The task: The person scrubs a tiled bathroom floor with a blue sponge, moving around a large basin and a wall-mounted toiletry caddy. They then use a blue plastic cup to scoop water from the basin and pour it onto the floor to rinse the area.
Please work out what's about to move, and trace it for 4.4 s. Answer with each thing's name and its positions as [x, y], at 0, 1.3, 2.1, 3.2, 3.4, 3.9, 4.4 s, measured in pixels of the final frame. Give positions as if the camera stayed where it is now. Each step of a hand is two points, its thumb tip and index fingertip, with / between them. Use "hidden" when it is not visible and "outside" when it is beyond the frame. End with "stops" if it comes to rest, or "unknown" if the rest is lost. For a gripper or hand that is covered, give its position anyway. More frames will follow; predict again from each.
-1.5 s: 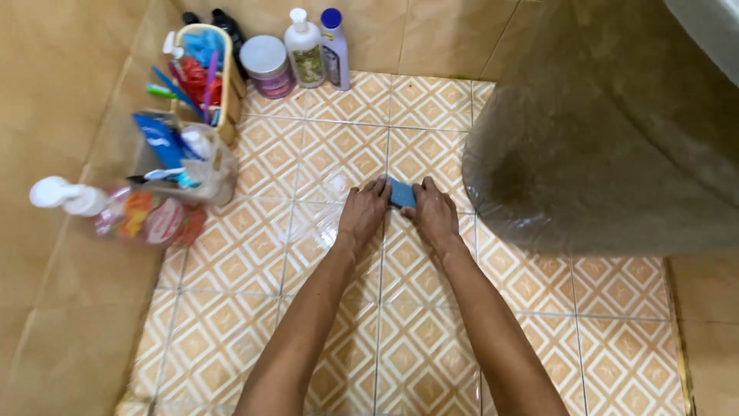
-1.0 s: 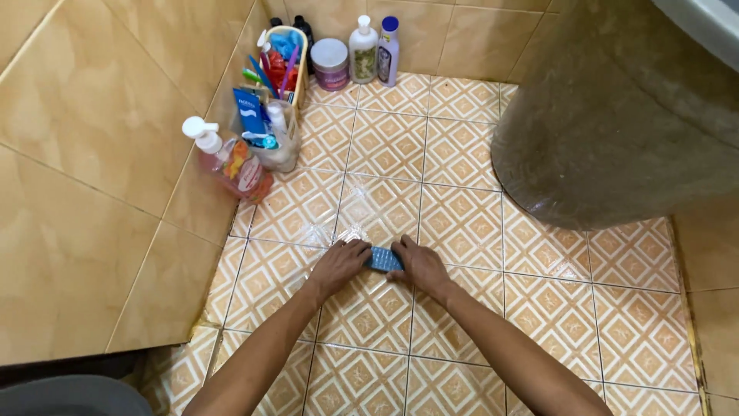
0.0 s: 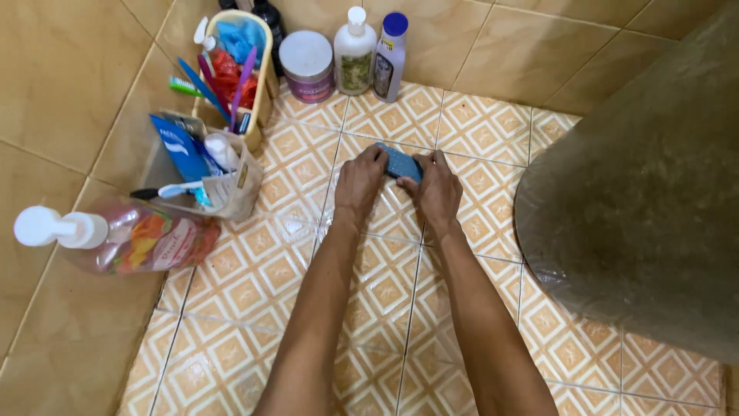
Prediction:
blue scrub brush: [401, 163] [418, 314] [429, 235] [442, 174] [464, 152] [489, 107] [422, 122]
left hand: [377, 165]/[384, 162] [389, 311]/[400, 291] [402, 237]/[416, 220] [415, 201]/[436, 182] [440, 176]/[456, 156] [458, 126]/[484, 104] [399, 147]/[417, 124]
right hand: [398, 181]/[414, 157] [434, 343]/[432, 311] [438, 253]/[444, 231] [468, 183]/[464, 174] [482, 168]/[481, 165] [489, 130]/[506, 117] [427, 144]/[437, 122]

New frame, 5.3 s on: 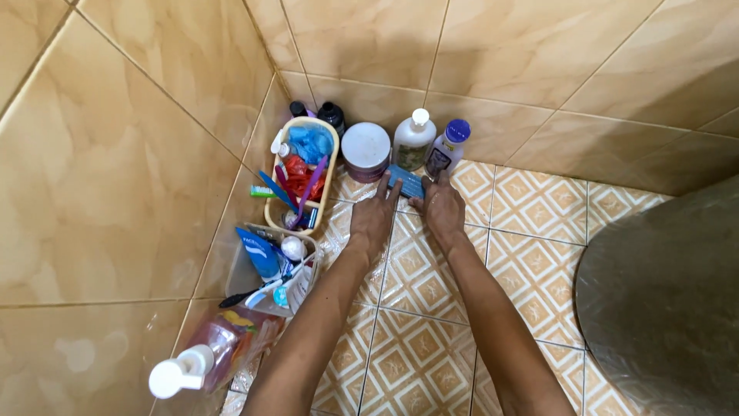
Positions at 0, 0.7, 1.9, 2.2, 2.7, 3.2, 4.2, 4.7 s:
blue scrub brush: [406, 183] [366, 221] [487, 287] [493, 221] [491, 250] [468, 271] [465, 319] [487, 202]
left hand: [379, 216]/[399, 184] [357, 261]/[359, 225] [454, 297]/[472, 282] [471, 229]/[481, 213] [469, 251]/[477, 237] [448, 288]/[453, 265] [444, 336]/[453, 308] [464, 209]/[472, 190]
right hand: [413, 201]/[424, 182] [378, 239]/[383, 215] [493, 307]/[494, 280] [500, 236]/[503, 213] [502, 266]/[504, 242] [474, 286]/[476, 259] [478, 340]/[474, 310] [497, 216]/[498, 192]

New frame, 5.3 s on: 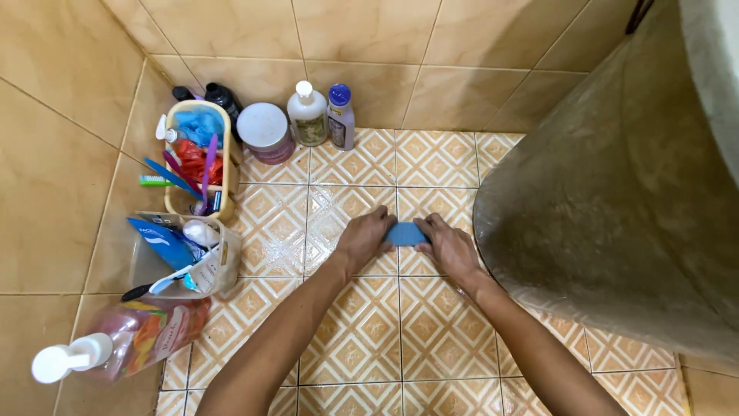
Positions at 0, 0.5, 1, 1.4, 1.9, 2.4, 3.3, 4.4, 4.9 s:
blue scrub brush: [405, 235] [414, 187] [314, 184] [345, 185] [435, 185] [417, 256] [410, 166] [418, 243] [413, 171]
left hand: [392, 250]/[393, 226] [396, 199]/[401, 180] [298, 199]/[301, 178] [335, 201]/[335, 177] [418, 196]/[424, 178] [403, 275]/[406, 255] [391, 168]/[403, 154] [394, 251]/[399, 241] [395, 179]/[399, 165]
right hand: [420, 247]/[415, 224] [422, 202]/[420, 181] [325, 200]/[322, 174] [357, 201]/[354, 175] [450, 195]/[449, 175] [435, 262]/[434, 248] [421, 184]/[426, 164] [435, 256]/[430, 237] [426, 184]/[428, 164]

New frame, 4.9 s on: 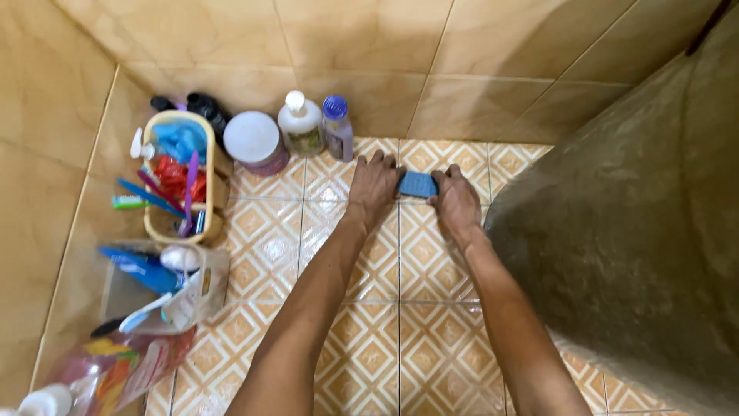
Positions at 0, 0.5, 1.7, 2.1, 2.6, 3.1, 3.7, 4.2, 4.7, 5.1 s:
blue scrub brush: [417, 185] [414, 284] [411, 236] [412, 274] [420, 183] [402, 253] [375, 273] [383, 183] [378, 271] [380, 267]
left hand: [396, 192]/[401, 177] [399, 301]/[395, 282] [399, 251]/[402, 228] [397, 292]/[397, 267] [400, 192]/[405, 173] [378, 263]/[384, 241] [354, 291]/[359, 265] [360, 196]/[365, 171] [357, 293]/[361, 263] [356, 283]/[361, 258]
right hand: [430, 200]/[433, 178] [444, 291]/[430, 273] [436, 240]/[428, 225] [441, 291]/[430, 267] [434, 198]/[436, 172] [419, 275]/[412, 244] [404, 286]/[396, 264] [398, 194]/[397, 169] [398, 294]/[395, 269] [393, 290]/[394, 266]

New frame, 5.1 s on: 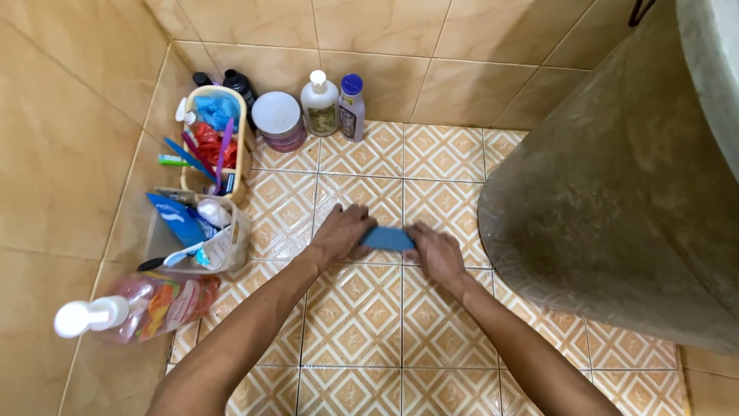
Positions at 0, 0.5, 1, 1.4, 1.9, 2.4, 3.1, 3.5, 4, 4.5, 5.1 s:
blue scrub brush: [388, 239] [389, 157] [387, 242] [391, 225] [393, 161] [387, 252] [394, 156] [392, 216] [395, 227] [397, 165] [405, 186]
left hand: [366, 253]/[371, 231] [371, 172]/[377, 145] [363, 255]/[374, 234] [369, 237]/[379, 217] [368, 171]/[383, 153] [367, 267]/[375, 247] [373, 167]/[382, 144] [372, 231]/[380, 212] [375, 240]/[377, 223] [380, 177]/[384, 156] [385, 194]/[392, 175]
right hand: [400, 259]/[401, 239] [405, 170]/[404, 149] [398, 262]/[399, 242] [402, 239]/[401, 217] [406, 174]/[407, 152] [404, 269]/[403, 246] [404, 170]/[408, 145] [407, 228]/[406, 207] [405, 242]/[404, 217] [407, 177]/[410, 152] [415, 201]/[421, 174]

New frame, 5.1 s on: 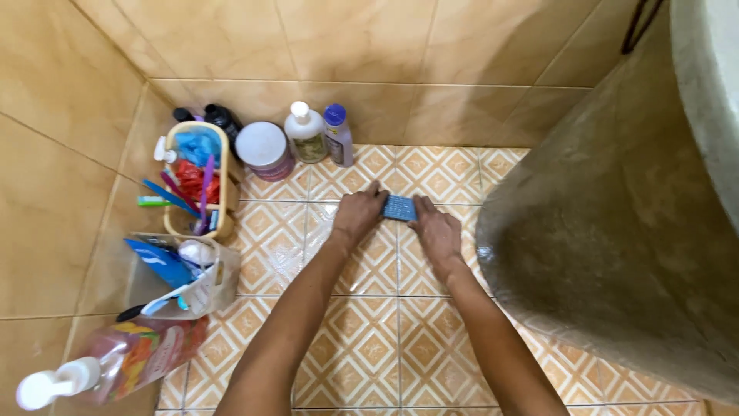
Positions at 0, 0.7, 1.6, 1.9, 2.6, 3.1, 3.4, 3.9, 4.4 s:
blue scrub brush: [400, 208] [351, 202] [420, 327] [420, 299] [415, 227] [411, 261] [409, 303] [400, 407] [382, 335]
left hand: [379, 216]/[385, 197] [337, 218]/[333, 195] [395, 347]/[398, 318] [395, 314]/[398, 290] [391, 231]/[403, 211] [389, 270]/[398, 248] [383, 314]/[388, 288] outside/[375, 392] [366, 354]/[364, 326]
right hand: [410, 224]/[415, 195] [365, 214]/[364, 187] [437, 346]/[437, 316] [436, 317]/[430, 285] [428, 247]/[431, 221] [425, 279]/[428, 252] [425, 326]/[421, 294] outside/[413, 396] [399, 356]/[395, 323]

